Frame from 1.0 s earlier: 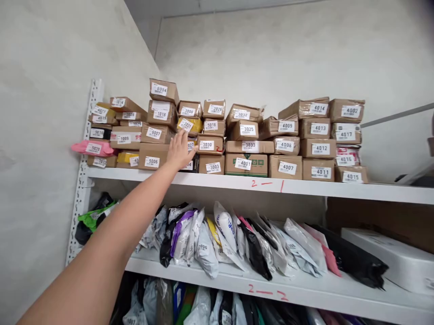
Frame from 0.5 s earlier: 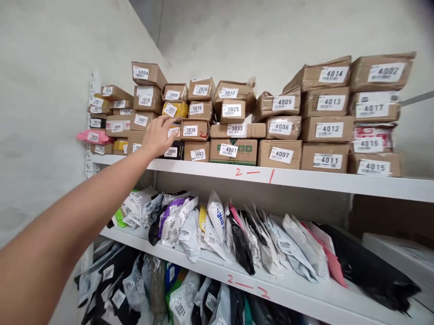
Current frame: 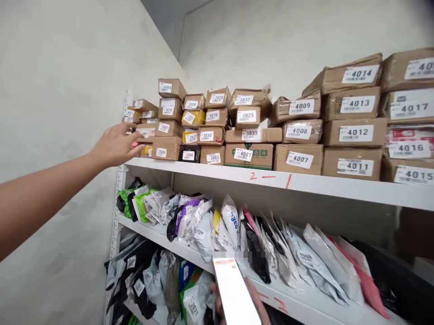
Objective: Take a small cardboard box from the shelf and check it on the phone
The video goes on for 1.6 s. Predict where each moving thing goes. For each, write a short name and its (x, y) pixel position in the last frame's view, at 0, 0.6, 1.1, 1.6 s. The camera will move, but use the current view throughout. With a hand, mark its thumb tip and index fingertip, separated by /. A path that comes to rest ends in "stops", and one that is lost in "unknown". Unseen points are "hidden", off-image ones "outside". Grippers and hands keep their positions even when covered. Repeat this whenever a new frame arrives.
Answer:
smartphone: (235, 292) (199, 211) (184, 204) hidden
left hand: (145, 142)/(143, 138) (132, 141)/(134, 132) (140, 126)/(137, 106) (152, 120)/(156, 113)
right hand: (237, 265)/(221, 262) (216, 217)/(212, 214) unknown

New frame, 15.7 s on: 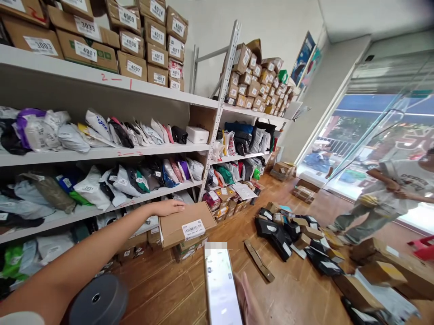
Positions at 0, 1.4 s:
small flat cardboard box: (186, 224) (187, 237)
smartphone: (221, 287) (212, 281)
left hand: (188, 209)/(189, 209) (191, 222)/(193, 221)
right hand: (243, 271)/(222, 269) (221, 248)/(211, 252)

